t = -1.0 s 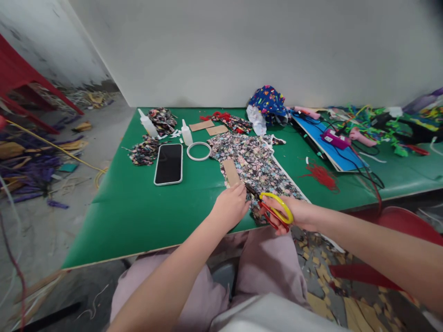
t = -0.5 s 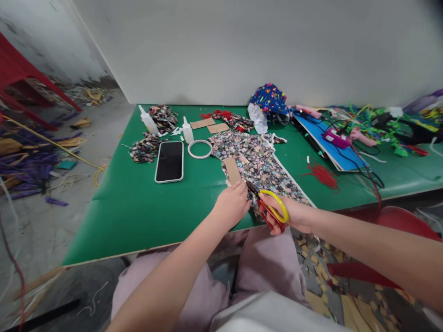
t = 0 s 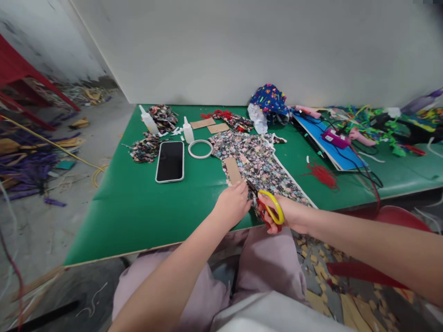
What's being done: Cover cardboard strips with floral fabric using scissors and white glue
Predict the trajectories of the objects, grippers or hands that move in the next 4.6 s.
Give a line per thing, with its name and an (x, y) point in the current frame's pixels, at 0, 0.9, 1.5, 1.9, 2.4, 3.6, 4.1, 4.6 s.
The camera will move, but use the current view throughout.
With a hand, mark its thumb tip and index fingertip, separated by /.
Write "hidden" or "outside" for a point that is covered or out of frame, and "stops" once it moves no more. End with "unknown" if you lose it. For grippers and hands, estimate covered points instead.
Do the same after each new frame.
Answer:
left hand: (253, 201)/(250, 189) (252, 201)/(250, 189) (249, 190)/(248, 187) (242, 189)/(241, 177) (246, 189)/(244, 185) (245, 191)/(245, 185) (248, 196)/(248, 191) (248, 196)/(249, 189)
right hand: (259, 194)/(262, 210) (258, 196)/(264, 211) (264, 195)/(273, 209) (265, 196)/(269, 210) (260, 192)/(264, 208) (259, 198)/(264, 210) (255, 201)/(263, 211) (255, 193)/(260, 208)

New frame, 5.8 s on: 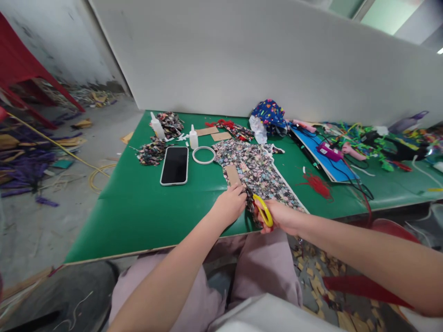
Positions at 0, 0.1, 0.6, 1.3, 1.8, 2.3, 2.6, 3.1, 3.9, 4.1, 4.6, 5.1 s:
right hand: (255, 203)/(256, 212) (256, 202)/(257, 211) (253, 201)/(258, 213) (253, 196)/(255, 208) (252, 198)/(255, 210) (250, 192)/(254, 209) (251, 193)/(255, 207) (252, 193)/(256, 206) (249, 188)/(253, 202) (248, 190)/(255, 203) (252, 190)/(258, 203) (249, 189)/(255, 203)

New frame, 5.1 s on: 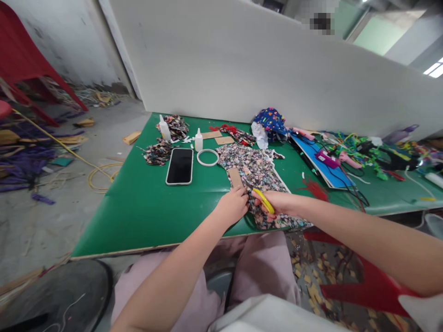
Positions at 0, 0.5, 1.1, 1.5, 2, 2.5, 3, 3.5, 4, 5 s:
right hand: (251, 191)/(257, 204) (252, 191)/(262, 203) (247, 189)/(255, 202) (248, 189)/(254, 202) (246, 188)/(252, 202) (246, 185)/(252, 200) (248, 187)/(248, 199) (246, 187)/(246, 199) (248, 183)/(249, 195) (247, 180)/(249, 194)

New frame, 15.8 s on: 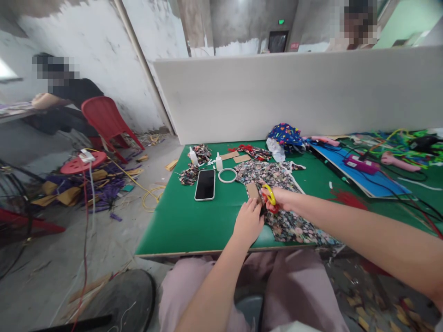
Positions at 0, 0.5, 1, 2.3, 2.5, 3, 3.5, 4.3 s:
yellow and red handled scissors: (268, 196) (271, 195) (272, 194) (280, 180) (278, 178) (278, 175) (279, 176) (278, 173)
floral fabric sheet: (278, 185) (280, 184) (280, 184) (285, 205) stops
left hand: (263, 216)/(262, 203) (263, 216)/(262, 203) (263, 215)/(262, 204) (269, 203)/(263, 199) stops
right hand: (261, 188)/(264, 197) (264, 186)/(265, 200) (264, 185)/(267, 198) (274, 180)/(281, 191) (273, 178)/(279, 188) (273, 178)/(278, 183) (275, 180)/(279, 183) (274, 178)/(280, 175)

